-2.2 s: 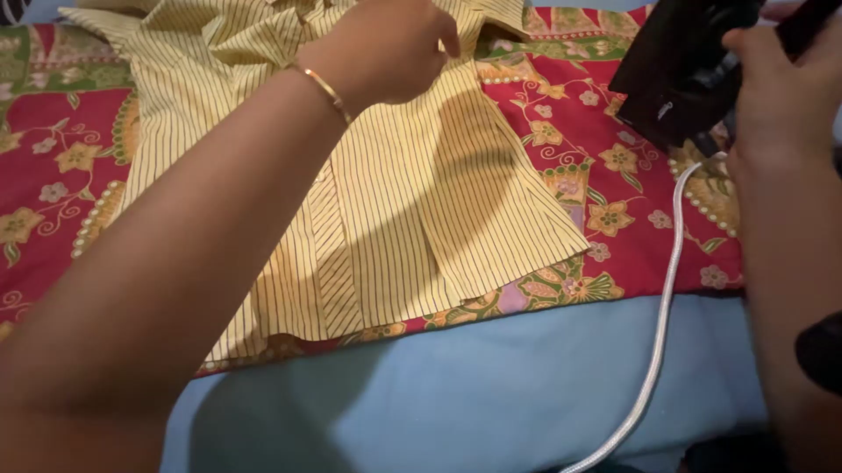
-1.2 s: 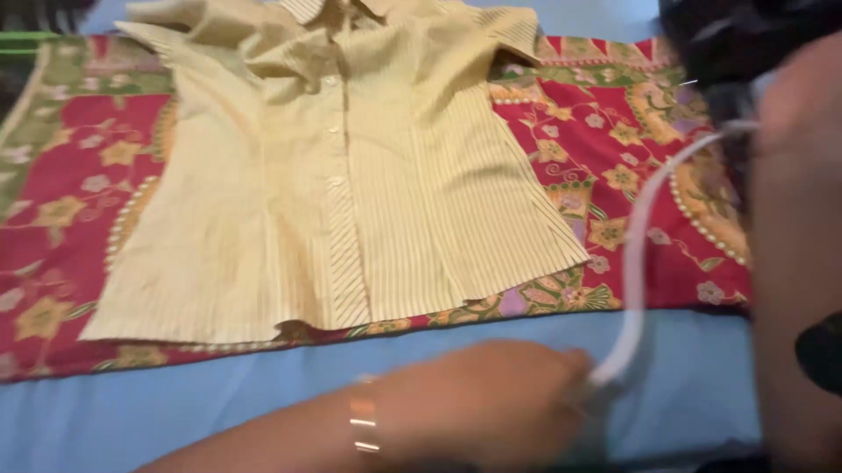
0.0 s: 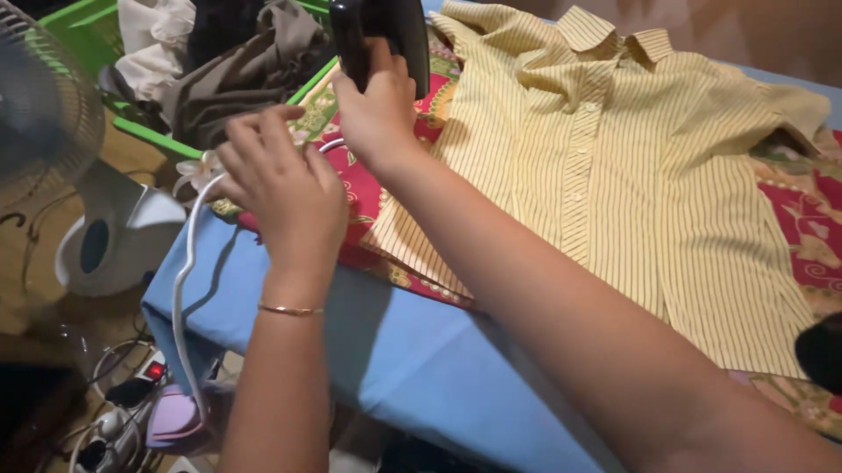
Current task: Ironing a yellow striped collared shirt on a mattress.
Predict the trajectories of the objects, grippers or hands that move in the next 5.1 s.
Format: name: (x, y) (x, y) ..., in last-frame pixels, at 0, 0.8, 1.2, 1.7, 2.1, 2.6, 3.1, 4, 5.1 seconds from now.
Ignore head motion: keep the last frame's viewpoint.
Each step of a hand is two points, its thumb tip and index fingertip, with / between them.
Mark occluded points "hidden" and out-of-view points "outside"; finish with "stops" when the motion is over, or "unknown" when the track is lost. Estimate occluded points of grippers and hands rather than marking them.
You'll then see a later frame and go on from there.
black clothes iron with white cord: (379, 37) (383, 45) (402, 44) (425, 41) (401, 54) (403, 86) stops
red floral batik cloth: (362, 197) (362, 197) (362, 197) (362, 197) (362, 197) (362, 197) (362, 197) outside outside
left hand: (314, 151)/(292, 116) (371, 152)/(357, 116) (364, 167)/(343, 137) (397, 220)/(400, 203) (345, 229)/(354, 225) (576, 193)/(553, 188) outside outside outside
right hand: (337, 69)/(360, 42) (360, 32)/outside (369, 49)/outside (391, 32)/(424, 7) (354, 101)/(388, 68) (540, 107)/(557, 79) outside outside outside

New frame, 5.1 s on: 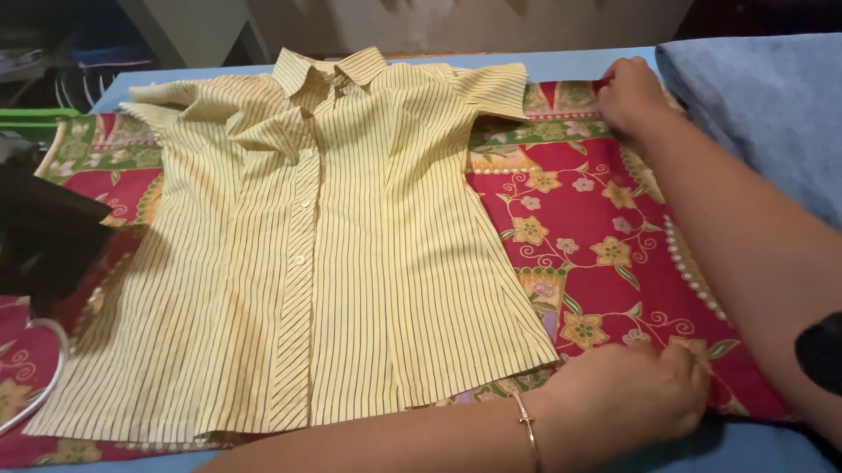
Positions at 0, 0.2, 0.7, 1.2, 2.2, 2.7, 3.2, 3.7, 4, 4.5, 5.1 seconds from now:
yellow striped collared shirt: (313, 250) (313, 250) (313, 250) (313, 250) (313, 250) (308, 238) (393, 240) (407, 237) (407, 237) (394, 230) (415, 256)
red floral batik cloth: (585, 236) (586, 236) (95, 296) stops
left hand: (667, 392)/(666, 372) (670, 391)/(679, 359) (649, 330)/(642, 283) (664, 391)/(686, 332) (575, 335)/(575, 308) (504, 337)/(491, 324) (602, 379)/(591, 355) (304, 171)/(308, 169) (261, 151)/(264, 179) (275, 117)/(277, 109) (292, 78)/(273, 66)
right hand: (602, 87)/(604, 81) (600, 97)/(604, 89) (587, 128)/(605, 92) (598, 126)/(589, 102) (564, 116)/(584, 118) (477, 101)/(485, 123) (561, 87)/(563, 106) (483, 110)/(492, 101) (214, 403)/(235, 332) (201, 438)/(199, 396) (284, 211)/(291, 209)

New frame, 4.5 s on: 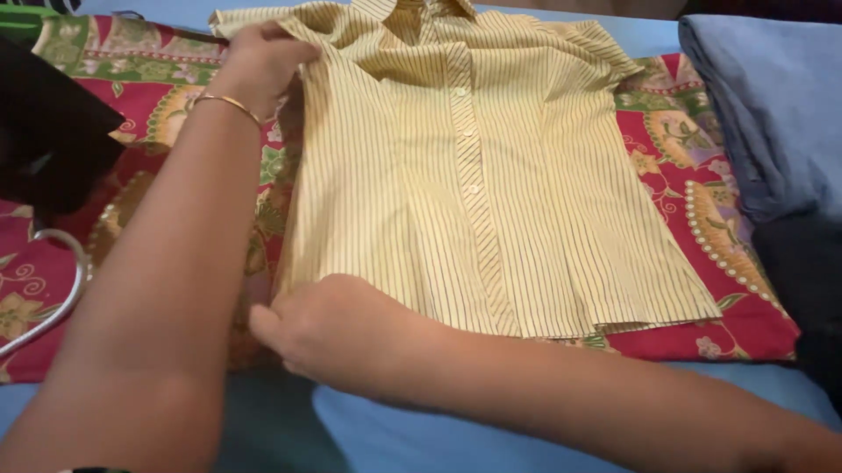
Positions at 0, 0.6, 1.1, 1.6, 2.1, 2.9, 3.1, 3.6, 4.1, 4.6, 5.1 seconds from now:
yellow striped collared shirt: (467, 171) (443, 209) (463, 204) (460, 180) (453, 172) (460, 159) (462, 162) (457, 149) (449, 181) (458, 188) (458, 188)
left hand: (314, 47)/(310, 40) (327, 7)/outside (373, 32)/(342, 6) outside (390, 162)/(401, 139) (274, 268)/(256, 271) (290, 269)/(252, 251) (283, 271)/(252, 243) (275, 318)/(241, 298) (465, 262)/(459, 215) (505, 260)/(495, 209)
right hand: (291, 372)/(286, 329) (380, 138)/(375, 139) (485, 38)/(503, 34) (497, 2)/outside (476, 182)/(471, 156) (660, 253)/(690, 259) (663, 246)/(685, 246) (656, 249)/(676, 226) (659, 296)/(685, 263) (552, 284)/(567, 223) (572, 260)/(570, 210)

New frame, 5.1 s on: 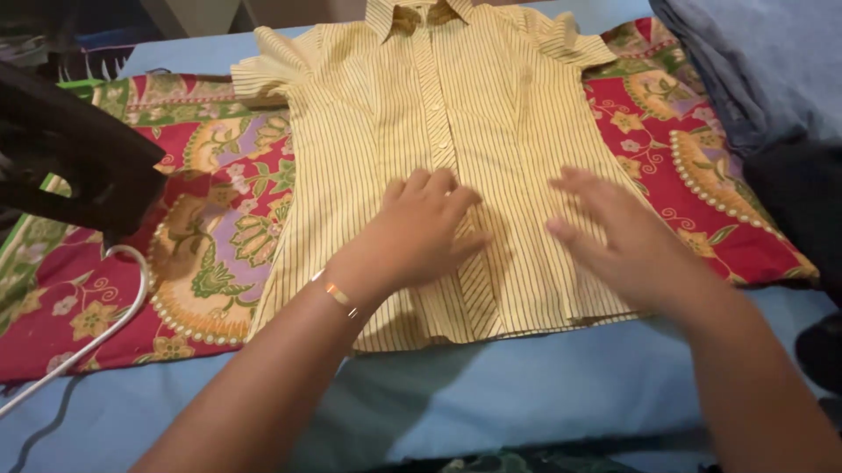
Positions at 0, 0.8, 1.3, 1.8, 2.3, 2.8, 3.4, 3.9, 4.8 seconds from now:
black clothes iron with white cord: (72, 151) (72, 151) (72, 151) (72, 151) (72, 151) (72, 151) (105, 106) (215, 87) (431, 168)
yellow striped collared shirt: (439, 171) (439, 171) (439, 171) (415, 213) (393, 210) (374, 216) stops
left hand: (489, 242)/(477, 197) (505, 158)/(487, 121) (389, 152)/(366, 97) (270, 281)/(253, 290) (252, 318)/(246, 334) (41, 218)/outside (136, 151)/(103, 135) (171, 127)/(149, 59) (282, 285)/(250, 287)
right hand: (548, 234)/(546, 189) (516, 132)/(520, 108) (436, 146)/(439, 102) (313, 198)/(311, 163) (294, 229)/(291, 180) (295, 229)/(283, 184) (99, 152)/(152, 120) outside/(198, 31) (366, 86)/(414, 121)

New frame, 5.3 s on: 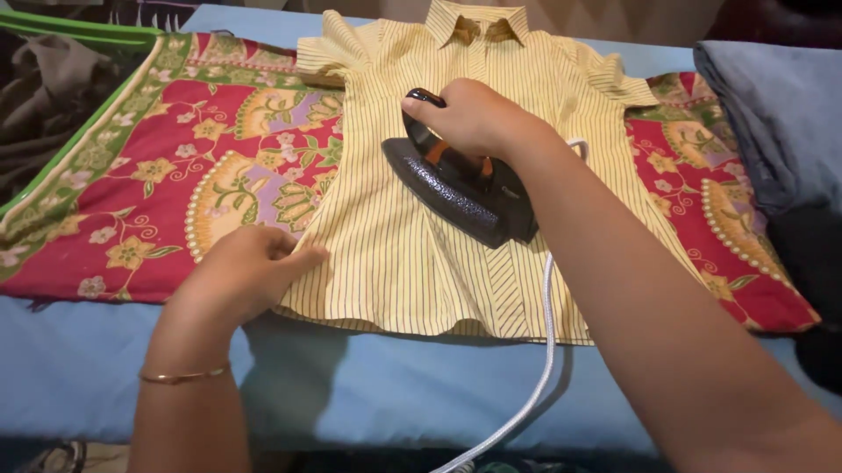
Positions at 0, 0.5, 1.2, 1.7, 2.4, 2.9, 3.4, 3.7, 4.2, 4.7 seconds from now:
left hand: (316, 254)/(294, 268) (315, 178)/(296, 186) (353, 148)/(329, 154) (346, 144)/(332, 153) stops

